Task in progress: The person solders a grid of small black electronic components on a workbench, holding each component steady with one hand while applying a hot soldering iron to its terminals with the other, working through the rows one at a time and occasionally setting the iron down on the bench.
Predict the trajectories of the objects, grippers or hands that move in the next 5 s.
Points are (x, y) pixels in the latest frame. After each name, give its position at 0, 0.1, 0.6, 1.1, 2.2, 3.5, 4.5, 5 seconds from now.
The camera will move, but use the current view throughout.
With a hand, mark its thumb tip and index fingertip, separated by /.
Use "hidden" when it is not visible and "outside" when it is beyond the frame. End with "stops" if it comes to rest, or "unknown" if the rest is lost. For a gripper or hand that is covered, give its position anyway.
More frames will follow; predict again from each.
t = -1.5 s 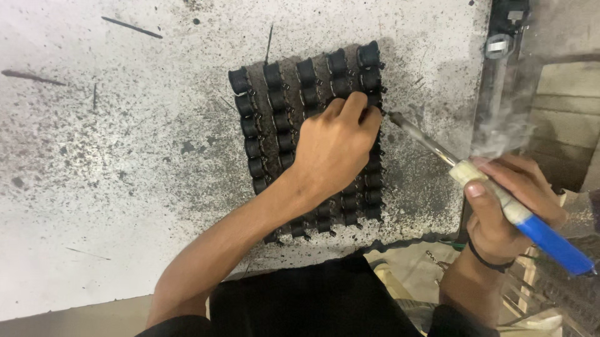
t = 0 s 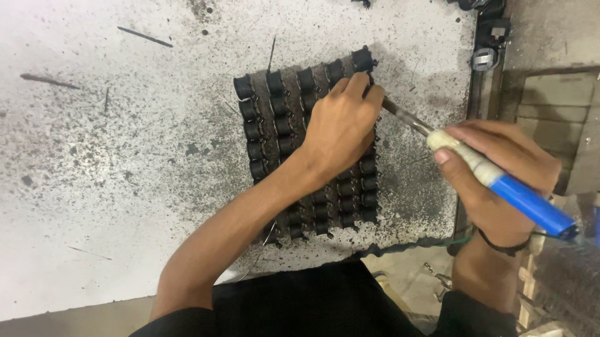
soldering iron with blue and cream handle: (469, 159) (491, 161) (503, 183) (504, 191) (500, 161) (483, 142) (484, 156) (446, 138)
thin solder wire: (271, 230) (273, 229) (269, 199) (267, 216) (271, 175) (269, 210) (258, 190) (245, 231)
small black cylindrical component: (362, 59) (362, 59) (351, 23) (364, 19) (365, 66) stops
left hand: (363, 112)/(376, 92) (350, 120)/(364, 95) (348, 81)/(377, 40) (313, 70)/(345, 39) (351, 47)/(375, 29) (359, 86)/(370, 73) (328, 51)/(349, 34) (318, 87)/(327, 76)
right hand: (443, 158)/(460, 135) (470, 152)/(488, 134) (501, 180)/(527, 168) (503, 188)/(523, 178) (491, 157)/(498, 134) (451, 128)/(467, 111) (475, 155)/(482, 140) (431, 135)/(443, 113)

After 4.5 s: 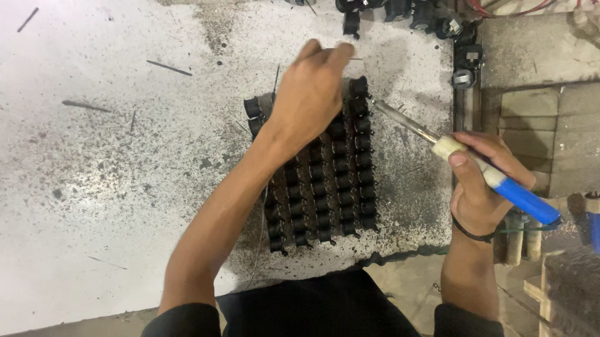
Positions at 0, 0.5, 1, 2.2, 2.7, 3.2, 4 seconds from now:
soldering iron with blue and cream handle: (465, 159) (430, 143) (422, 142) (429, 168) (425, 174) (424, 176) (432, 191)
thin solder wire: (265, 198) (253, 235) hidden hidden hidden hidden (255, 262)
left hand: (325, 75)/(342, 61) (317, 105)/(325, 95) (326, 112)/(334, 95) (328, 133)/(333, 122) (327, 131)/(331, 122) (328, 130)/(331, 120) (329, 147)/(335, 134)
right hand: (456, 158)/(463, 145) (416, 142)/(425, 122) (401, 135)/(410, 116) (408, 159)/(420, 140) (403, 164)/(414, 145) (395, 161)/(409, 144) (421, 186)/(431, 167)

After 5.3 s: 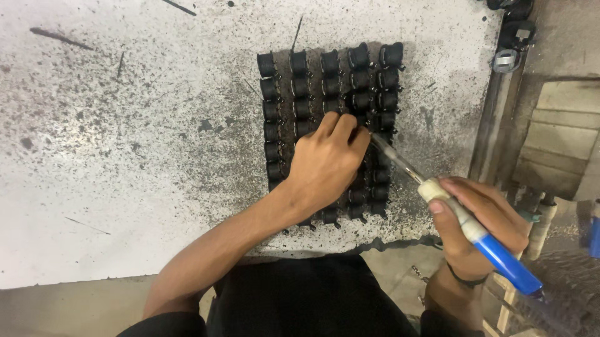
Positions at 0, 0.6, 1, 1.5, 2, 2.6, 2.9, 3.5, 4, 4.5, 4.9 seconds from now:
soldering iron with blue and cream handle: (453, 211) (457, 225) (449, 232) (460, 243) (450, 251) (452, 259) (481, 262) (451, 270) (448, 279) (448, 280) (468, 283)
thin solder wire: (272, 251) (283, 254) hidden hidden hidden hidden hidden (284, 232) (289, 232) hidden hidden
left hand: (346, 153)/(358, 136) (330, 167)/(347, 144) (348, 172)/(357, 154) (340, 180)/(350, 164) (353, 190)/(360, 177) (351, 189)/(362, 175) (343, 191)/(353, 179) (349, 204)/(357, 194) (353, 213)/(361, 201) (351, 207)/(360, 195) (337, 221)/(345, 208)
right hand: (433, 198)/(453, 182) (448, 218)/(458, 200) (431, 220)/(448, 203) (451, 235)/(460, 215) (432, 237)/(447, 222) (421, 237)/(439, 217) (461, 249)/(472, 229) (430, 256)/(447, 240) (425, 260)/(441, 242) (420, 260)/(435, 244) (455, 275)/(465, 257)

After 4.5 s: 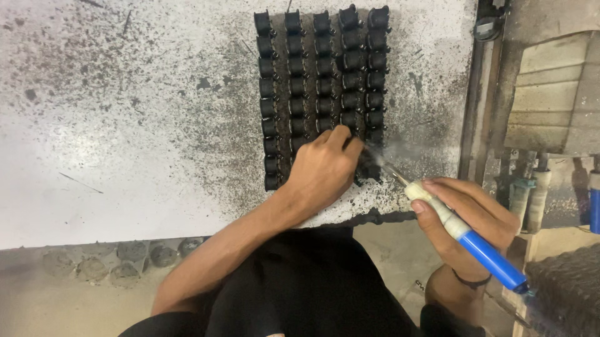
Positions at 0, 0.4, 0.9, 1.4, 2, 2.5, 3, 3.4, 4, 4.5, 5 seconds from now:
soldering iron with blue and cream handle: (442, 215) (463, 220) (444, 232) (442, 236) (440, 234) (458, 249) (443, 258) (437, 257) (446, 267) (408, 262) (402, 259)
thin solder wire: hidden hidden hidden hidden hidden hidden (252, 223) (258, 218) (244, 220) (231, 222) (234, 223)
left hand: (344, 162)/(352, 148) (329, 165)/(336, 147) (341, 183)/(351, 169) (342, 187)/(351, 172) (343, 181)/(353, 165) (344, 179)/(348, 163) (335, 188)/(346, 170) (337, 198)/(344, 182) (331, 190)/(344, 173) (305, 204)/(316, 183) (312, 199)/(316, 186)
right hand: (413, 200)/(428, 181) (450, 212)/(458, 195) (428, 221)/(438, 208) (420, 220)/(433, 207) (419, 218)/(432, 202) (448, 236)/(456, 225) (430, 247)/(441, 232) (419, 242)/(432, 227) (429, 247)/(438, 236) (398, 253)/(410, 235) (391, 244)/(403, 227)

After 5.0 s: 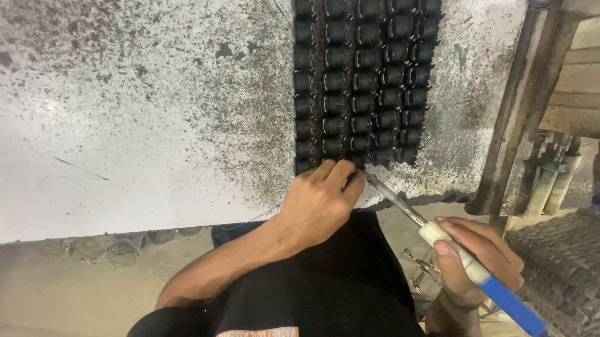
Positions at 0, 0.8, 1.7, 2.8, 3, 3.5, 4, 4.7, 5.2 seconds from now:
soldering iron with blue and cream handle: (453, 253) (459, 237) (447, 248) (472, 217) (477, 196) (466, 192) (492, 180) (467, 168) (467, 170)
left hand: (350, 187)/(355, 173) (350, 173)/(361, 149) (357, 175)/(364, 157) (355, 157)/(365, 131) (362, 145)/(374, 127) (354, 134)/(362, 118) (347, 139)/(358, 123) (353, 115)/(363, 98) (352, 112)/(363, 93)
right hand: (440, 237)/(452, 219) (451, 228)/(459, 215) (419, 229)/(434, 217) (448, 198)/(463, 183) (470, 186)/(480, 172) (449, 176)/(461, 162) (477, 165)/(488, 147) (447, 155)/(464, 140) (439, 151)/(459, 135)

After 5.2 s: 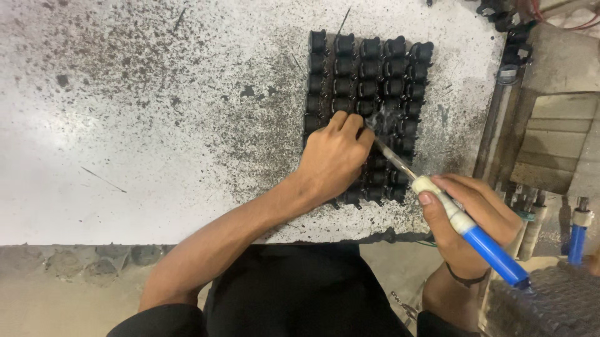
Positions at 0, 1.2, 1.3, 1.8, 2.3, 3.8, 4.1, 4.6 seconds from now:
soldering iron with blue and cream handle: (446, 208) (455, 186) (453, 186) (455, 186) (451, 188) (460, 159) (459, 162) (482, 153)
thin solder wire: hidden (280, 220) (279, 220) (282, 220) (282, 220) (261, 212) stops
left hand: (351, 151)/(362, 137) (355, 133)/(364, 120) (353, 132)/(362, 119) (357, 130)/(364, 117) (358, 130)/(363, 118) (360, 111)/(368, 96) stops
right hand: (424, 191)/(440, 178) (439, 171)/(451, 161) (437, 171)/(450, 161) (439, 171)/(453, 158) (434, 172)/(449, 158) (441, 146)/(456, 134) (440, 147)/(457, 132) (469, 142)/(481, 126)

